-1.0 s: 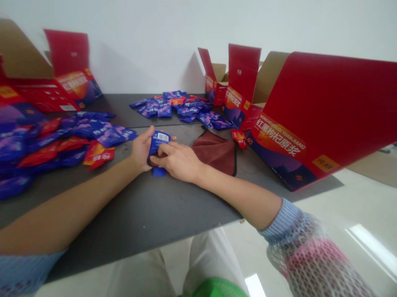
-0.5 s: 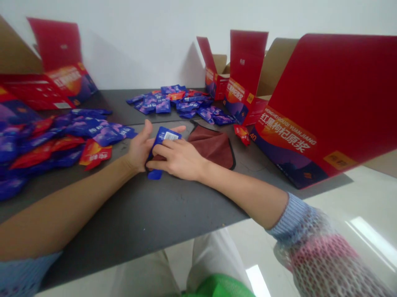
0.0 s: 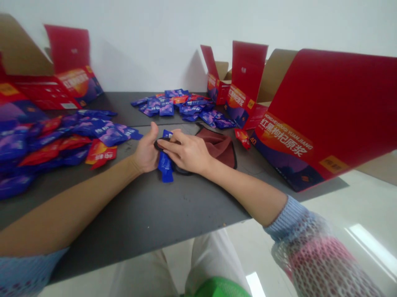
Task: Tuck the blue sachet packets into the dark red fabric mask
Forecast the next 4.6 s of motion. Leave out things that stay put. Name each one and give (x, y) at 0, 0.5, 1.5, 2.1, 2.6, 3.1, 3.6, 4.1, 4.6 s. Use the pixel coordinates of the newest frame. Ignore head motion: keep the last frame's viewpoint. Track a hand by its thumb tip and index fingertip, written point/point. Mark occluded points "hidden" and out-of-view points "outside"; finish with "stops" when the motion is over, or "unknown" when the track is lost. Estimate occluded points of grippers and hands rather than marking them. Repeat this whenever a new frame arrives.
dark red cloth with black trim: (215, 148) (215, 148) (205, 145) (206, 155) (210, 152) (207, 150) (207, 151) (204, 152) (216, 150)
blue sachet packet: (166, 156) (164, 144) (173, 152) (174, 172) (177, 169) (177, 165) (179, 167) (174, 164) (177, 163)
left hand: (154, 123)/(184, 128) (163, 135)/(173, 133) (182, 150)/(183, 132) (190, 164)/(191, 155) (189, 162)/(185, 157) (191, 160)/(189, 147) (188, 160)/(186, 152) (190, 157)/(188, 144) (188, 164)/(190, 149)
right hand: (166, 150)/(158, 142) (156, 166)/(150, 164) (183, 120)/(194, 133) (177, 133)/(188, 136) (176, 146)/(193, 139) (180, 139)/(199, 131) (182, 153)/(191, 151) (178, 144)/(189, 146) (183, 145)/(189, 150)

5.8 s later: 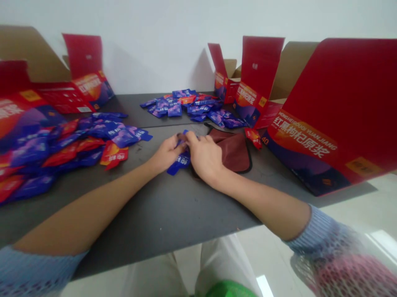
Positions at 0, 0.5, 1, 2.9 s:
dark red cloth with black trim: (228, 151) (228, 151) (224, 152) (207, 159)
blue sachet packet: (181, 155) (180, 140) (182, 156) (181, 159)
left hand: (189, 145)/(190, 139) (183, 135)/(181, 134) (189, 142)/(189, 145) (186, 137)/(196, 150)
right hand: (190, 142)/(187, 136) (181, 162)/(179, 161) (198, 135)/(198, 129) (173, 147)/(187, 146)

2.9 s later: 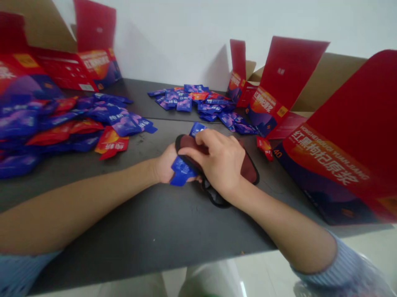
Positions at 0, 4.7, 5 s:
blue sachet packet: (187, 160) (193, 169) (195, 169)
left hand: (196, 136)/(205, 153) (192, 135)/(201, 150) (204, 176)/(211, 156)
right hand: (182, 146)/(197, 147) (181, 165)/(198, 136) (195, 150)/(209, 124)

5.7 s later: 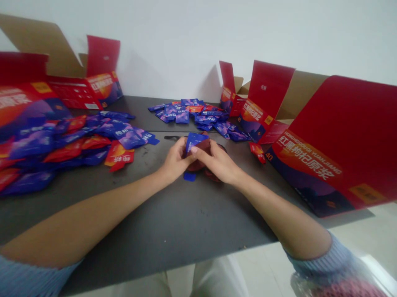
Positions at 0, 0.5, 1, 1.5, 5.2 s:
dark red cloth with black trim: (200, 157) (193, 156) (199, 159) (197, 161) (192, 140)
blue sachet packet: (194, 149) (200, 150) (204, 153) (201, 149) hidden
left hand: (201, 154)/(198, 145) (202, 155)/(205, 146) (193, 157)/(197, 150) (193, 152)/(198, 147) unknown
right hand: (192, 148)/(197, 152) (193, 145)/(205, 144) (191, 157)/(202, 149) (196, 149)/(198, 138) (206, 134)/(209, 130)

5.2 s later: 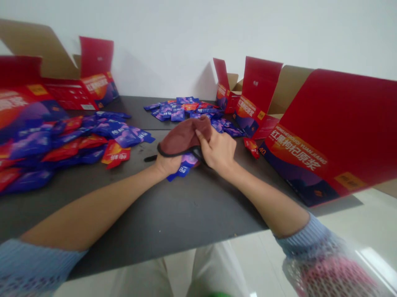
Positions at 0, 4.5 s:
dark red cloth with black trim: (185, 138) (183, 152)
right hand: (198, 131)/(202, 128) (188, 163)/(177, 153)

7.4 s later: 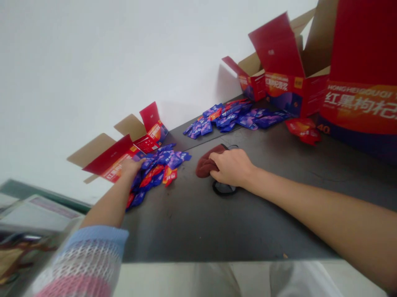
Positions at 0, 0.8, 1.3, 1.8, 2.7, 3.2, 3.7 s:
dark red cloth with black trim: (212, 163) (213, 162) (212, 164) (201, 166) (212, 147) (213, 151) (215, 150)
right hand: (212, 168)/(214, 163) (213, 170)/(215, 164) (208, 178)/(212, 168) (205, 175)/(206, 167) (219, 159)/(208, 148) (218, 162)/(205, 156) (214, 164)/(206, 164)

